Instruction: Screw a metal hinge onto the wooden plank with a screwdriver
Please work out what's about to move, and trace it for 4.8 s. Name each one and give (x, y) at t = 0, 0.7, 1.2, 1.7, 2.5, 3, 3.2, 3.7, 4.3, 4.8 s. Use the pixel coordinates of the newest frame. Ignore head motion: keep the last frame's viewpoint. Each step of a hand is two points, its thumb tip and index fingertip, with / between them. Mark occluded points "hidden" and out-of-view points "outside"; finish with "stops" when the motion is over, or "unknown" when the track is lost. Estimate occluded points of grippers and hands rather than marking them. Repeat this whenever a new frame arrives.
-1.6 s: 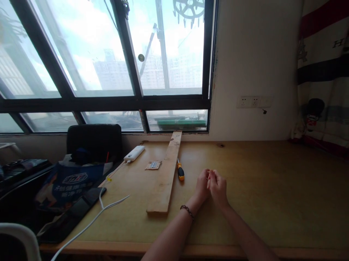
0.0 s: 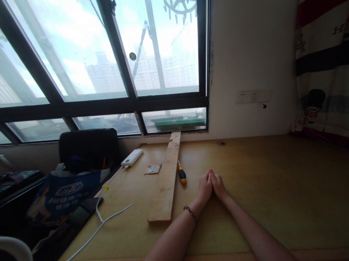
left hand: (211, 173)/(214, 180) (211, 173)/(214, 181) (211, 173)/(213, 181) (211, 173)/(213, 181) (211, 173)/(213, 181) (211, 173)/(214, 181) (211, 173)/(214, 181) (211, 173)/(213, 181) (211, 173)/(214, 181) (203, 171)/(204, 174)

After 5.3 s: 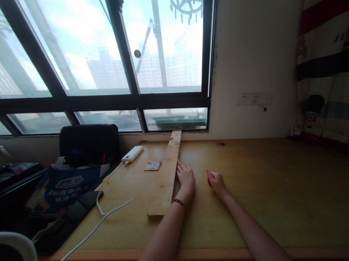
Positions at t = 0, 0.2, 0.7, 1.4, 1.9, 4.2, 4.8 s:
yellow and black screwdriver: (179, 165) (179, 166) (183, 167) (218, 165) (239, 171) (242, 178) (242, 178)
long wooden plank: (168, 170) (168, 170) (168, 170) (168, 170) (168, 170) (170, 172) (197, 169)
left hand: (187, 169)/(187, 167) (186, 170)/(186, 168) (189, 173)/(192, 168) (220, 182)/(222, 174) (225, 186)/(220, 192) (165, 170)/(165, 171) (192, 175)/(194, 169)
right hand: (207, 170)/(209, 183) (207, 170)/(209, 183) (211, 167)/(211, 178) (217, 165)/(216, 170) (239, 174)/(240, 173) (174, 189)/(173, 179) (206, 188)/(204, 176)

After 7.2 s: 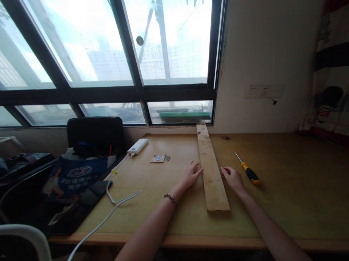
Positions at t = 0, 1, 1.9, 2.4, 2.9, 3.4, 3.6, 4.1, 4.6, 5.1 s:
small metal screws: (168, 159) hidden (182, 155) (214, 173) (216, 173) hidden hidden hidden hidden hidden
left hand: (202, 170)/(201, 165) (175, 161)/(172, 158) (181, 156)/(180, 158) (214, 174)/(215, 175) (216, 175)/(215, 178) (192, 160)/(193, 161) (174, 158)/(173, 158) (169, 159)/(167, 160) stops
right hand: (222, 168)/(221, 171) (223, 170)/(221, 172) (222, 168)/(221, 170) (217, 174)/(215, 175) (218, 172)/(217, 171) (228, 163)/(228, 165) (229, 165)/(229, 166) (230, 165)/(230, 167) (231, 165)/(231, 166) (232, 164)/(233, 166)

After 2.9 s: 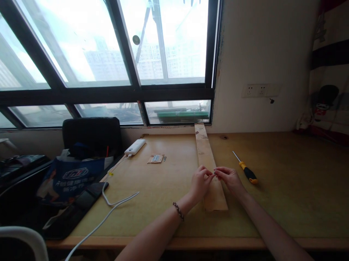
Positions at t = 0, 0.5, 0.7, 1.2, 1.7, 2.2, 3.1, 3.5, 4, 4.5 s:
small metal screws: (214, 173) hidden hidden hidden hidden hidden hidden (231, 165) stops
small metal screws: (165, 157) (165, 157) (165, 157) (165, 157) (167, 158) (168, 158) (189, 155) (210, 167) (216, 160) hidden
left hand: (214, 175)/(213, 178) (189, 160)/(191, 161) (171, 158)/(171, 158) (167, 159)/(164, 161) (165, 160)/(165, 161) (167, 160)/(166, 161) (189, 155)/(190, 160) (209, 170)/(208, 171) (210, 174)/(210, 167) (208, 172)/(207, 166)
right hand: (216, 172)/(215, 170) (226, 163)/(226, 164) (227, 164)/(228, 165) (228, 165)/(229, 166) (229, 164)/(230, 165) (231, 163)/(231, 165) (223, 159)/(222, 160) (209, 168)/(207, 171) (216, 161)/(214, 163) (227, 166)/(228, 169)

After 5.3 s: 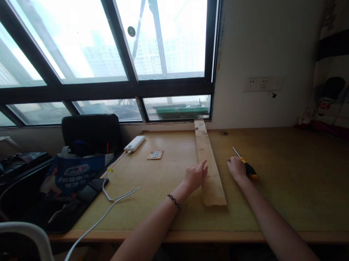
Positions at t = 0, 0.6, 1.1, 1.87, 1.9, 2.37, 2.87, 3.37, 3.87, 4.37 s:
small wooden block: (155, 155) (155, 155) (155, 155) (170, 151) (172, 151) (189, 146) (190, 145) (183, 150) (184, 143) (187, 139)
metal hinge: (156, 154) (156, 154) (156, 154) (170, 150) (171, 150) (192, 147) (197, 149) (200, 151) (201, 140) (197, 140)
left hand: (207, 169)/(206, 162) (198, 163)/(199, 164) (162, 155)/(152, 154) (174, 153)/(168, 150) (176, 153)/(170, 150) (196, 158)/(192, 150) (195, 155)/(193, 150) (189, 153)/(191, 153) (190, 147)/(190, 148) (194, 147)/(193, 149)
right hand: (230, 160)/(230, 163) (230, 160)/(231, 162) (227, 159)/(229, 159) (219, 157)/(218, 158) (217, 156)/(216, 158) (193, 151)/(192, 150) (198, 154)/(197, 151) (203, 152)/(202, 154) (202, 143)/(203, 143) (198, 144)/(200, 142)

